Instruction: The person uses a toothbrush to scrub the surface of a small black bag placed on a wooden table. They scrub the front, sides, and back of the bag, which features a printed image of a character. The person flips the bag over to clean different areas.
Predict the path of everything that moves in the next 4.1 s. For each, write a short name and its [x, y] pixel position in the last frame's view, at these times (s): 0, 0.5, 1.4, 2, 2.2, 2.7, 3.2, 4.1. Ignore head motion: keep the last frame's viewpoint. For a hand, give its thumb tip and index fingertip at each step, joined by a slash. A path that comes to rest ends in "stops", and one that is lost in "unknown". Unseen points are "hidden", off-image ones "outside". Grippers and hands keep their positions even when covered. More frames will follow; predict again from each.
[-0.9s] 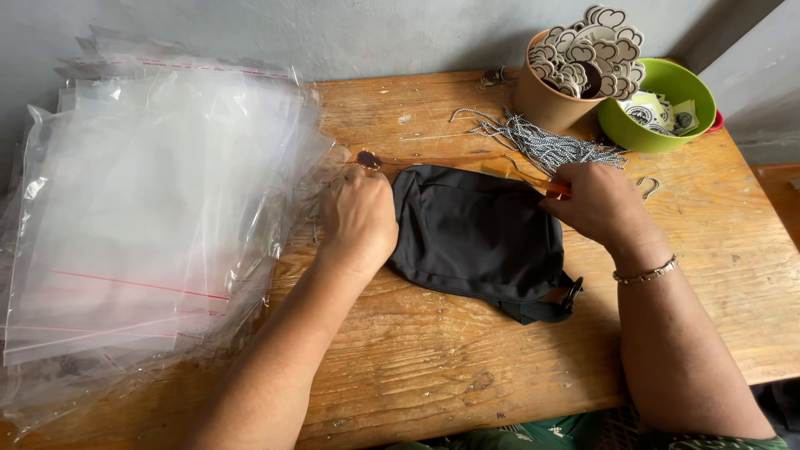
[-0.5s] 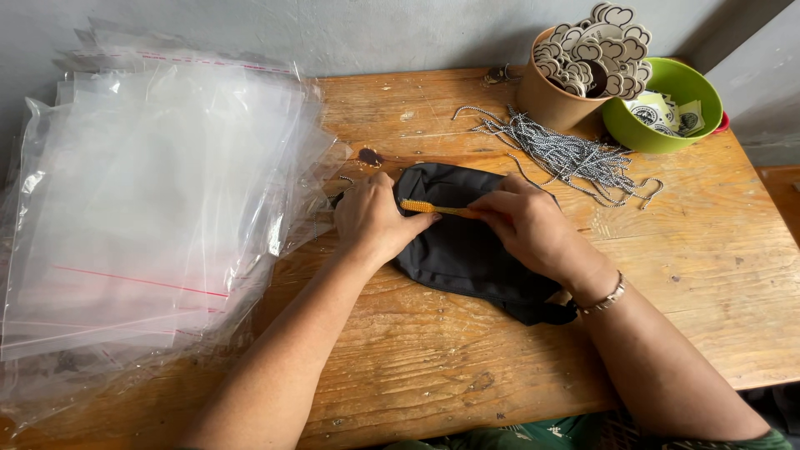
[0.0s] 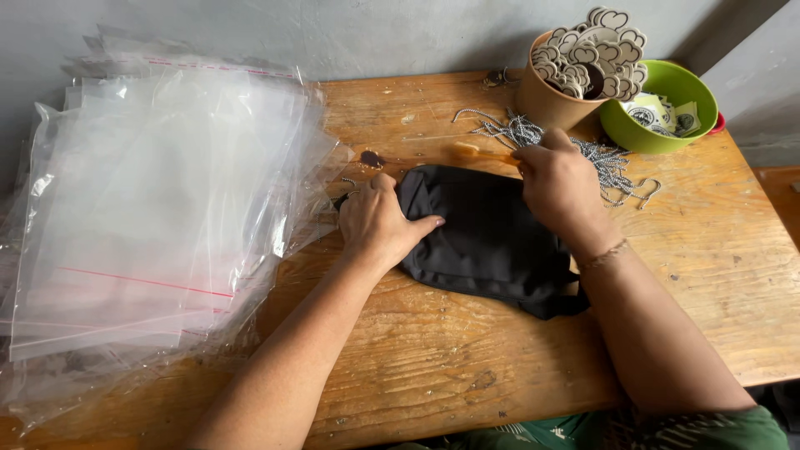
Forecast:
small black bag: [481, 234] [482, 237] [463, 198] [452, 209] [453, 216] stops
orange toothbrush: [506, 159] [460, 183] [518, 156] [461, 199] [531, 161] [512, 159] [454, 194] [472, 276]
left hand: [435, 223]/[391, 188] [438, 222]/[394, 188] [403, 200]/[382, 155] [432, 234]/[418, 200] [421, 243]/[412, 225] [425, 248]/[418, 229] [430, 252]/[422, 227] [458, 198]/[435, 184]
right hand: [522, 167]/[516, 158] [479, 187]/[472, 181] [534, 185]/[533, 156] [487, 213]/[459, 196] [547, 172]/[531, 162] [527, 180]/[511, 165] [482, 207]/[456, 196] [503, 309]/[489, 289]

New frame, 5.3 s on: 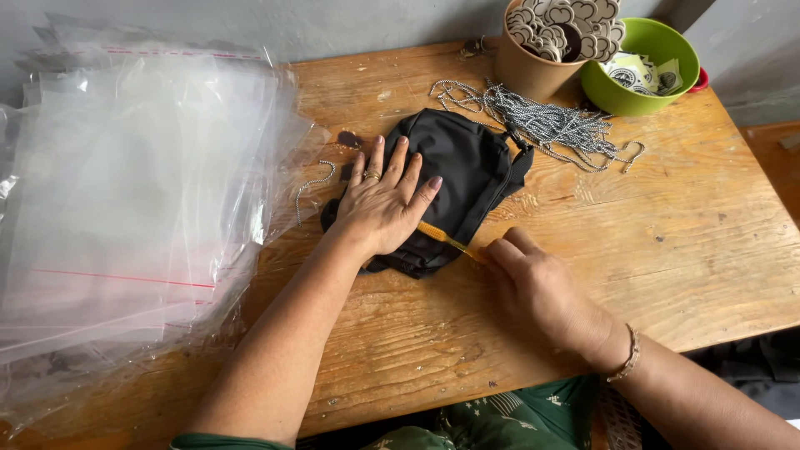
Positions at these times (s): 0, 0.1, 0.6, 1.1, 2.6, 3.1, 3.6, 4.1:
small black bag: [431, 190] [429, 192] [411, 205] [414, 210] [421, 213] [417, 216] [414, 190] [420, 191]
orange toothbrush: [469, 251] [500, 212] [513, 155] [484, 160] [489, 139] [544, 107] [522, 146] [493, 206]
left hand: [442, 182]/[416, 159] [444, 188]/[416, 159] [442, 259]/[382, 158] [437, 267]/[396, 155] [443, 272]/[406, 157] [463, 249]/[455, 219] [409, 165]/[388, 139] [411, 187]/[408, 150]
right hand: [483, 265]/[481, 260] [516, 233]/[517, 229] [538, 161]/[532, 156] [511, 152]/[503, 151] [526, 143]/[505, 136] [568, 119]/[567, 106] [531, 151]/[526, 145] [509, 199]/[505, 198]

